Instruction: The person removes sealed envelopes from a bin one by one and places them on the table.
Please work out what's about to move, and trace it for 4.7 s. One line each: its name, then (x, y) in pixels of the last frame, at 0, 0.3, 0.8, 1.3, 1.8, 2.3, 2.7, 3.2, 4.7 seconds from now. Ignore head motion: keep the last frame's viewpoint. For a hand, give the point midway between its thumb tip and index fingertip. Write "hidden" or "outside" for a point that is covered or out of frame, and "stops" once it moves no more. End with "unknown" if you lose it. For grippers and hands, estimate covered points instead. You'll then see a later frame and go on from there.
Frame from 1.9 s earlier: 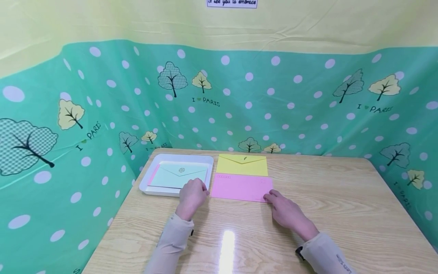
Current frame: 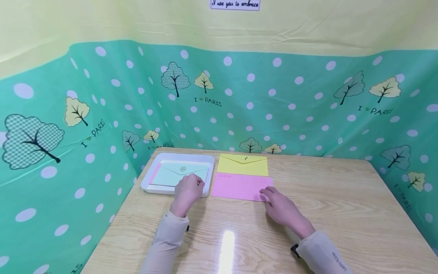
left hand: (201, 186) (196, 179) (185, 170) (167, 161) (158, 166) (156, 167) stops
right hand: (262, 198) (260, 193) (246, 180) (231, 168) (210, 169) (202, 172) (200, 175) (199, 179) (196, 181)

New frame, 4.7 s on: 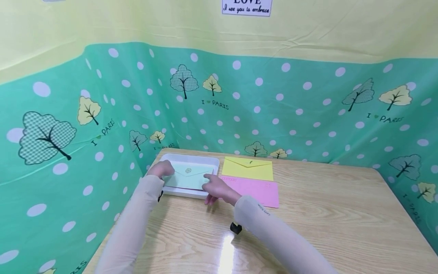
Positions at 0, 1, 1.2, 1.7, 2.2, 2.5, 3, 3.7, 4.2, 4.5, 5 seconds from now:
mint green envelope: (187, 177) (186, 174) (186, 174) (186, 174) (186, 173) (187, 173) (192, 171) (195, 173) (199, 174) (200, 173) (205, 174)
right hand: (201, 182) (204, 174) (203, 174) (202, 177) (204, 177) (207, 177) (210, 177) (215, 178) (220, 179) (222, 178) (228, 180)

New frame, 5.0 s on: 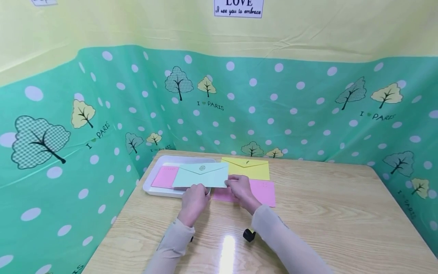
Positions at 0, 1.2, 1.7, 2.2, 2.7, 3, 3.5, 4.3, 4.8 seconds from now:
mint green envelope: (201, 175) (219, 175) (226, 175) (232, 177) (241, 176) (245, 177) (252, 179) (270, 180) (279, 181)
right hand: (224, 180) (243, 183) (251, 184) (258, 186) (267, 186) (272, 185) (280, 187) (299, 189) (308, 191)

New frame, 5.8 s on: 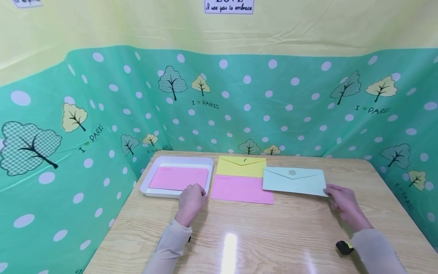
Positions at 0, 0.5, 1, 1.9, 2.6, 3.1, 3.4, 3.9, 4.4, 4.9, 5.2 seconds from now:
mint green envelope: (294, 180) (301, 182) (305, 184) (305, 183) (304, 182) (300, 179) (299, 175) (296, 171) stops
right hand: (326, 189) (334, 190) (339, 190) (341, 189) (317, 201) (313, 197) (311, 194) (308, 189) stops

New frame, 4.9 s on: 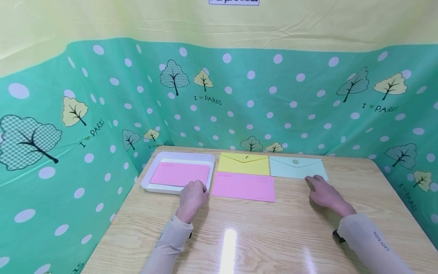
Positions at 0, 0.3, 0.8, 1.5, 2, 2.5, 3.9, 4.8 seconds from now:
left hand: (205, 196) (205, 196) (205, 197) (205, 199) (207, 194) (200, 188) (177, 166) (164, 160)
right hand: (310, 186) (309, 186) (309, 186) (307, 184) (303, 185) (296, 182) (264, 162) (236, 156)

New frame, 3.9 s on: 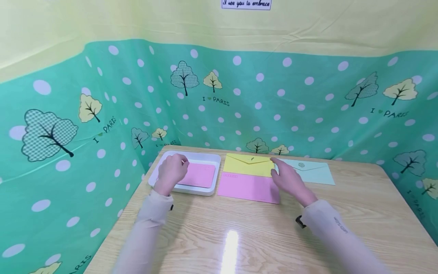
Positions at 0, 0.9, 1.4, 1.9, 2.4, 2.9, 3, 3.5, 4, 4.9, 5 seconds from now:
left hand: (184, 164) (172, 158) (166, 164) unknown
right hand: (270, 164) (243, 157) (225, 158) (210, 164) (203, 174) (204, 177) (205, 177) (203, 175) (200, 174) (205, 177) (206, 177)

